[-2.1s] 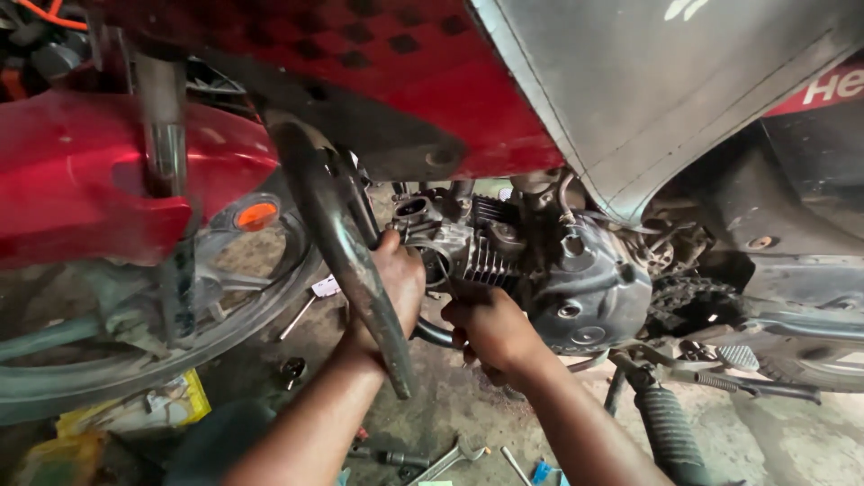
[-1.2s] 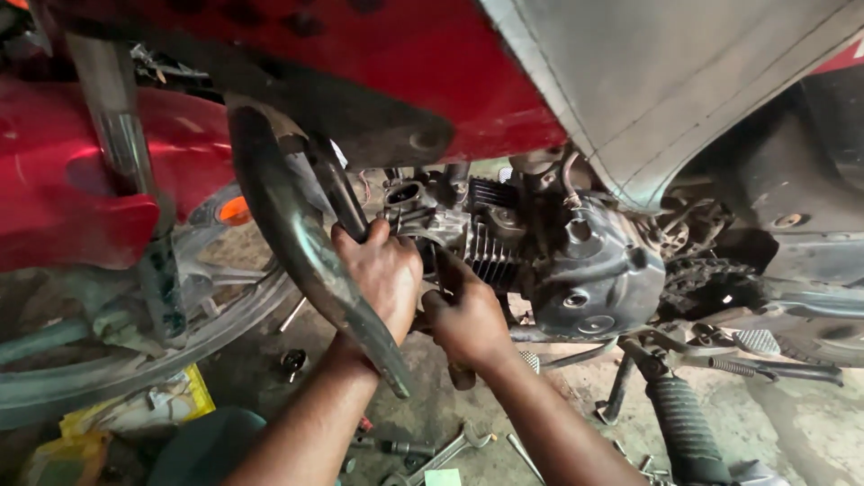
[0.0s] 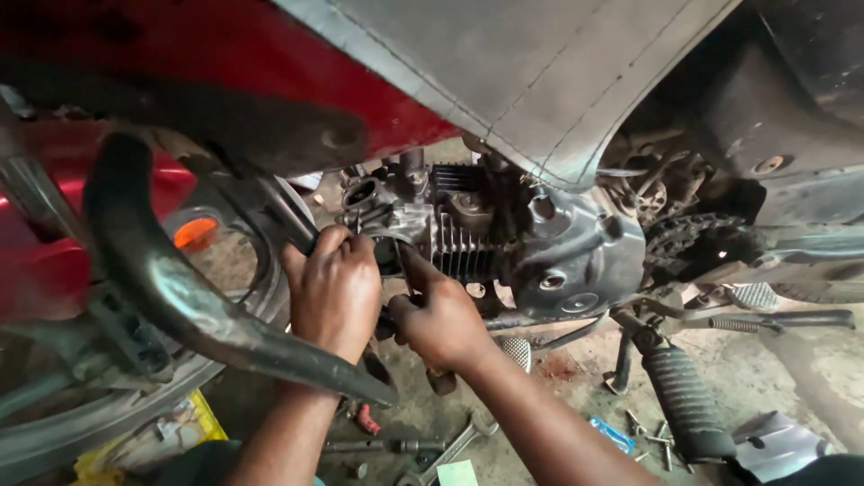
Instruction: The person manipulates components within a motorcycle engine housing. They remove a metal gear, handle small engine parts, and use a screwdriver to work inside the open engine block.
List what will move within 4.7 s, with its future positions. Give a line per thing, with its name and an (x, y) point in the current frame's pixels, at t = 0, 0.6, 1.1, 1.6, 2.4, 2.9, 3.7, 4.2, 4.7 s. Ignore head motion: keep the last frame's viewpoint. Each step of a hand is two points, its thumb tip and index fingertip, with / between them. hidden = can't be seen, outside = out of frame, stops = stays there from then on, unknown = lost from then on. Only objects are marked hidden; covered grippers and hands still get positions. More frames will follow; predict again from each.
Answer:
screwdriver with brownish-yellow handle: (423, 321) (421, 323) (423, 326) (422, 325) (425, 325) (416, 329) (407, 325) stops
left hand: (362, 261)/(364, 259) (360, 268)/(359, 258) (363, 267)/(366, 254) (358, 263)/(358, 259) (361, 265)/(361, 252) (309, 274)/(310, 270) (379, 262)/(336, 191) (366, 248)/(341, 194) (366, 247)/(339, 193)
right hand: (398, 301)/(403, 243) (393, 302)/(401, 244) (395, 304)/(399, 245) (398, 304)/(404, 244) (394, 299)/(402, 243) (387, 309)/(395, 246) (384, 305)/(388, 245) (381, 300)/(389, 250) (385, 303)/(385, 278)

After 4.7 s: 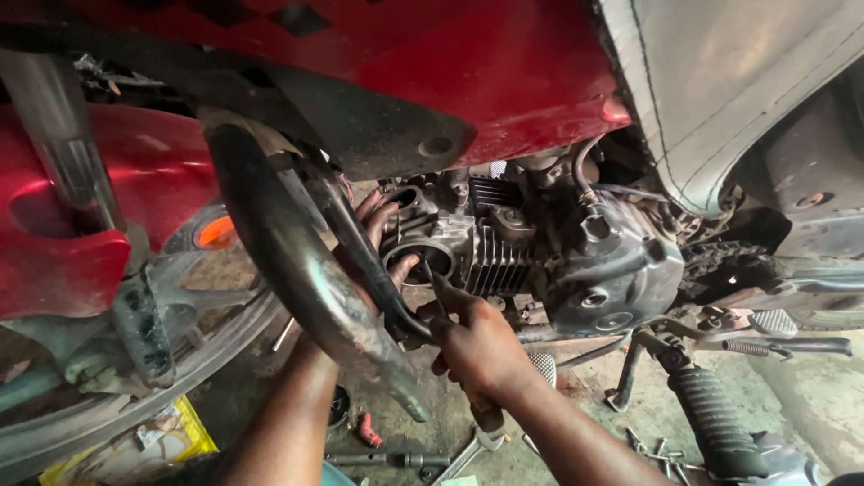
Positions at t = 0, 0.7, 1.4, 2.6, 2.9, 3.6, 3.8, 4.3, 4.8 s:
screwdriver with brownish-yellow handle: (456, 343) (465, 346) (464, 345) (471, 333) (469, 333) (465, 346) (458, 346) (450, 345) (473, 334)
right hand: (437, 320)/(430, 294) (439, 335)/(436, 328) (446, 337)/(442, 319) (444, 321)/(441, 289) (444, 325)/(438, 281) (449, 332)/(439, 307) (438, 333)/(434, 323) (435, 341)/(428, 308) (453, 324)/(445, 307)

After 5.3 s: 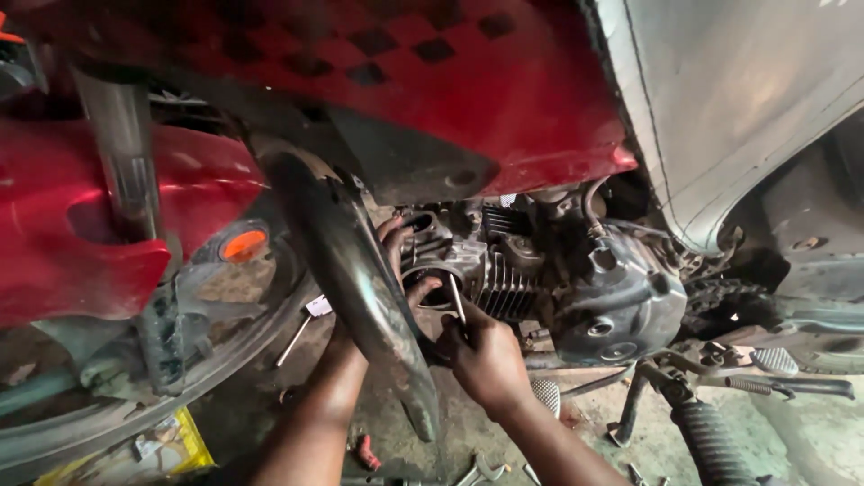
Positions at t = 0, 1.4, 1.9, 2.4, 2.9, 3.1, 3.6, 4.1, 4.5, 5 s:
screwdriver with brownish-yellow handle: (468, 340) hidden hidden (468, 340) (453, 336) (451, 336) (452, 330) stops
left hand: (439, 282)/(404, 226) (511, 324)/(494, 276) (434, 329)/(421, 287) (414, 333)/(405, 294) (399, 319)/(402, 308) (396, 318)/(403, 317) (398, 327)/(405, 315) (395, 375)/(393, 353) (392, 348)/(406, 337) (392, 308)/(415, 295)
right hand: (449, 324)/(445, 307) (461, 330)/(460, 308) (442, 323)/(442, 300) (447, 319)/(450, 285) (433, 318)/(433, 290) (430, 311)/(434, 287) (441, 324)/(452, 284) (445, 304)/(442, 287) (448, 302)/(447, 284) (449, 306)/(452, 285)

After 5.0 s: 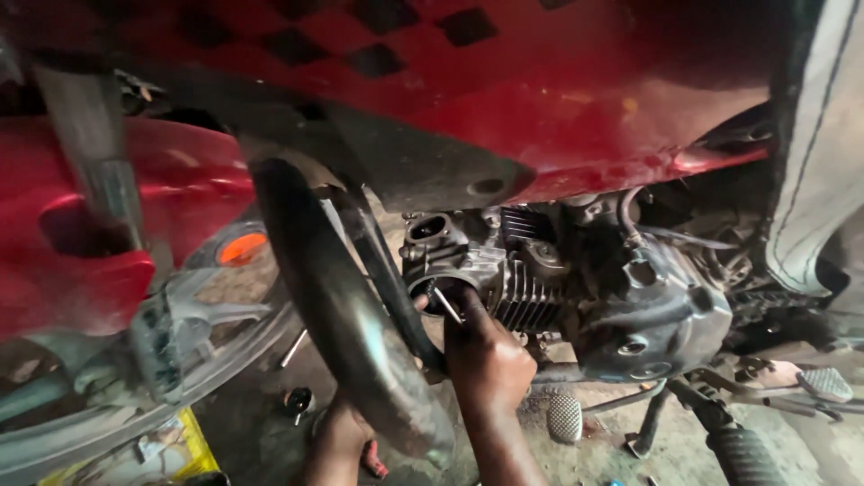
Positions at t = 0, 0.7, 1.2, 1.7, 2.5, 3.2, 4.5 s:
screwdriver with brownish-yellow handle: (467, 332) (467, 337) (469, 345) (468, 345) (471, 345) (482, 359) (474, 333)
left hand: (397, 315)/(421, 298) (397, 347)/(412, 316) (420, 347)/(424, 326) (411, 363)/(421, 348) (418, 305)/(408, 264) (432, 289)/(404, 239) (426, 315)/(411, 284)
right hand: (460, 312)/(463, 289) (451, 324)/(456, 286) (452, 325)/(457, 287) (451, 333)/(456, 296) (453, 333)/(454, 319) (456, 343)/(467, 289) (448, 317)/(453, 298)

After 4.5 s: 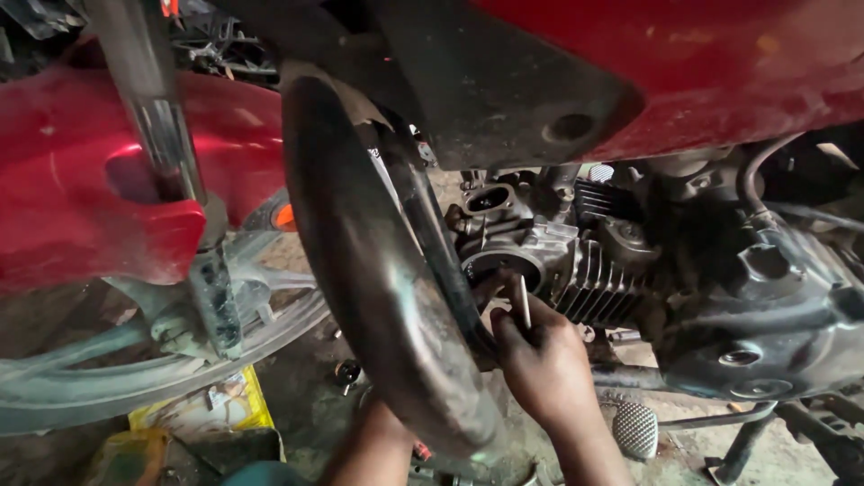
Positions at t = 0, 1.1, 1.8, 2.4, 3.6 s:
screwdriver with brownish-yellow handle: (529, 337) (522, 412) (557, 406) (550, 396) (563, 388)
left hand: (476, 310)/(461, 275) (460, 285)/(466, 274) (475, 288)/(467, 262) (486, 283)/(452, 245) (489, 281)/(441, 236)
right hand: (501, 316)/(507, 295) (521, 381)/(505, 371) (550, 364)/(534, 333) (531, 355)/(523, 347) (535, 356)/(532, 338)

